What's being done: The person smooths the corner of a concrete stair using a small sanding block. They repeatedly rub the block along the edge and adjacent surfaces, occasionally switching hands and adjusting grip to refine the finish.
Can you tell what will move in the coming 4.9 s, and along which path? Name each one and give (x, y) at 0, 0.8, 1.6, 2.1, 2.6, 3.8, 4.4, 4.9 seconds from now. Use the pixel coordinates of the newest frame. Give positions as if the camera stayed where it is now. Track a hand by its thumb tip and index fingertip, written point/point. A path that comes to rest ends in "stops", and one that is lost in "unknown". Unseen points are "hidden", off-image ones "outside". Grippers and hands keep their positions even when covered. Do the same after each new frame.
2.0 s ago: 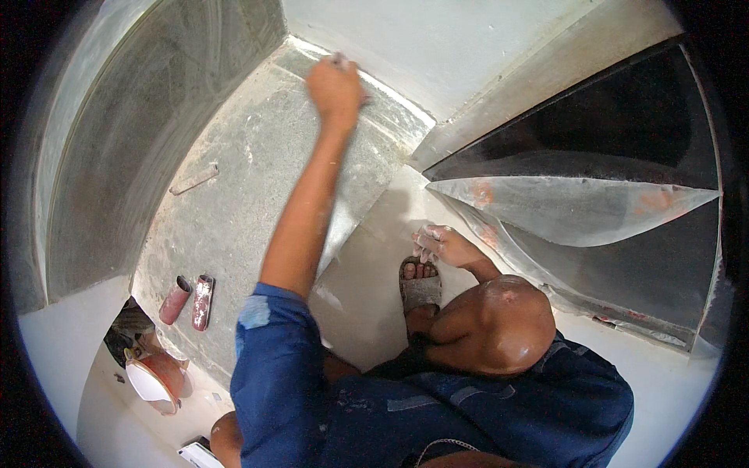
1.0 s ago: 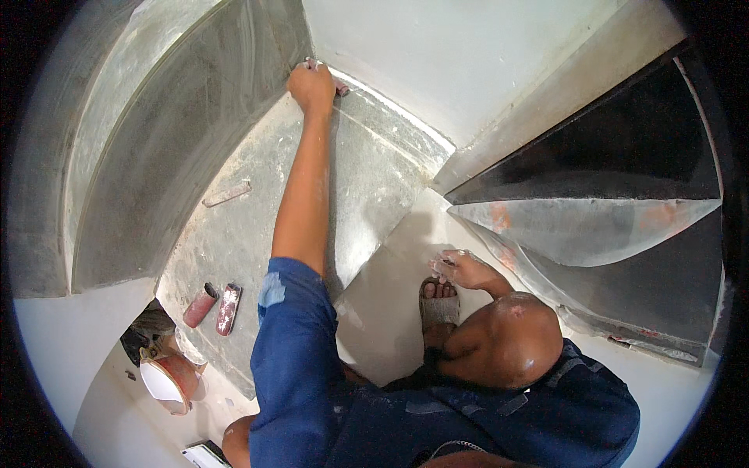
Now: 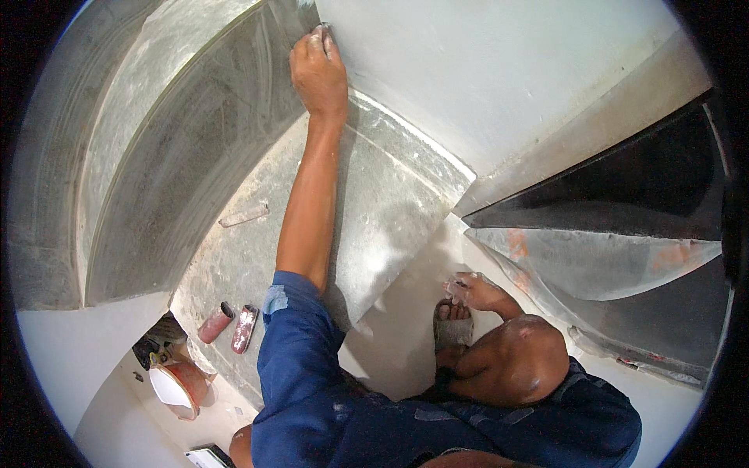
folded reddish sandpaper piece: (326, 40) (326, 31) (334, 62) (337, 53) (327, 20) (341, 70) (333, 57) (332, 33)
left hand: (333, 39)/(326, 32) (327, 42)/(318, 33) (339, 67)/(332, 63) (337, 58)/(330, 49) (336, 35)/(326, 25) (343, 71)/(336, 66) (338, 69)/(333, 57) (337, 45)/(328, 34)
right hand: (447, 285)/(450, 292) (400, 200)/(402, 194) (397, 205)/(398, 199) (397, 203)/(400, 199) (398, 206)/(401, 200) stops

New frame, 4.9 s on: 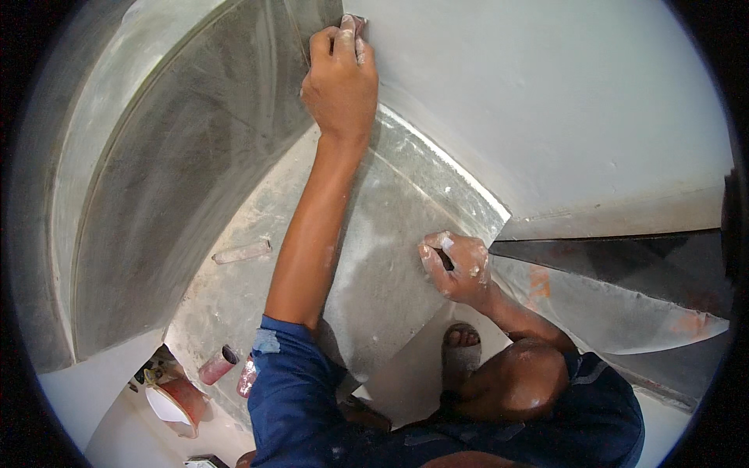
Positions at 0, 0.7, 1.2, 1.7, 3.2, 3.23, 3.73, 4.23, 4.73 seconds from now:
folded reddish sandpaper piece: (357, 28) (349, 84) (371, 96) (371, 93) (360, 94) (361, 95) (369, 68) (360, 92) (363, 99)
left hand: (363, 44)/(352, 29) (356, 83)/(343, 72) (368, 101)/(357, 95) (373, 101)/(364, 94) (362, 101)/(352, 95) (362, 101)/(353, 93) (368, 84)/(362, 76) (361, 94)/(352, 98) (363, 78)/(352, 81)
right hand: (426, 249)/(426, 245) (434, 250)/(435, 251) (434, 248)/(434, 248) (434, 247)/(435, 247) (435, 242)/(437, 241) (435, 241)/(436, 241) (439, 248)/(441, 247) (434, 242)/(435, 241) (430, 241)/(434, 241)

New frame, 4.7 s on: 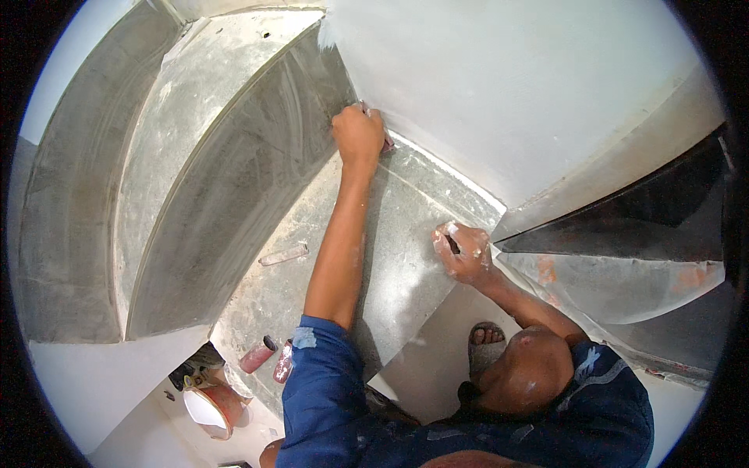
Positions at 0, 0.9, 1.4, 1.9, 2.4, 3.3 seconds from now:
folded reddish sandpaper piece: (376, 126) (423, 152) (399, 139) (408, 136) (443, 164) (501, 206)
left hand: (372, 110)/(365, 113) (414, 145)/(408, 135) (406, 143)/(399, 134) (423, 143)/(414, 143) (456, 166)/(446, 163) (491, 207)/(482, 194)
right hand: (438, 236)/(442, 237) (439, 234)/(444, 234) (439, 235)/(441, 233) (432, 233)/(441, 234) (437, 250)/(447, 255) (518, 451)/(516, 431)

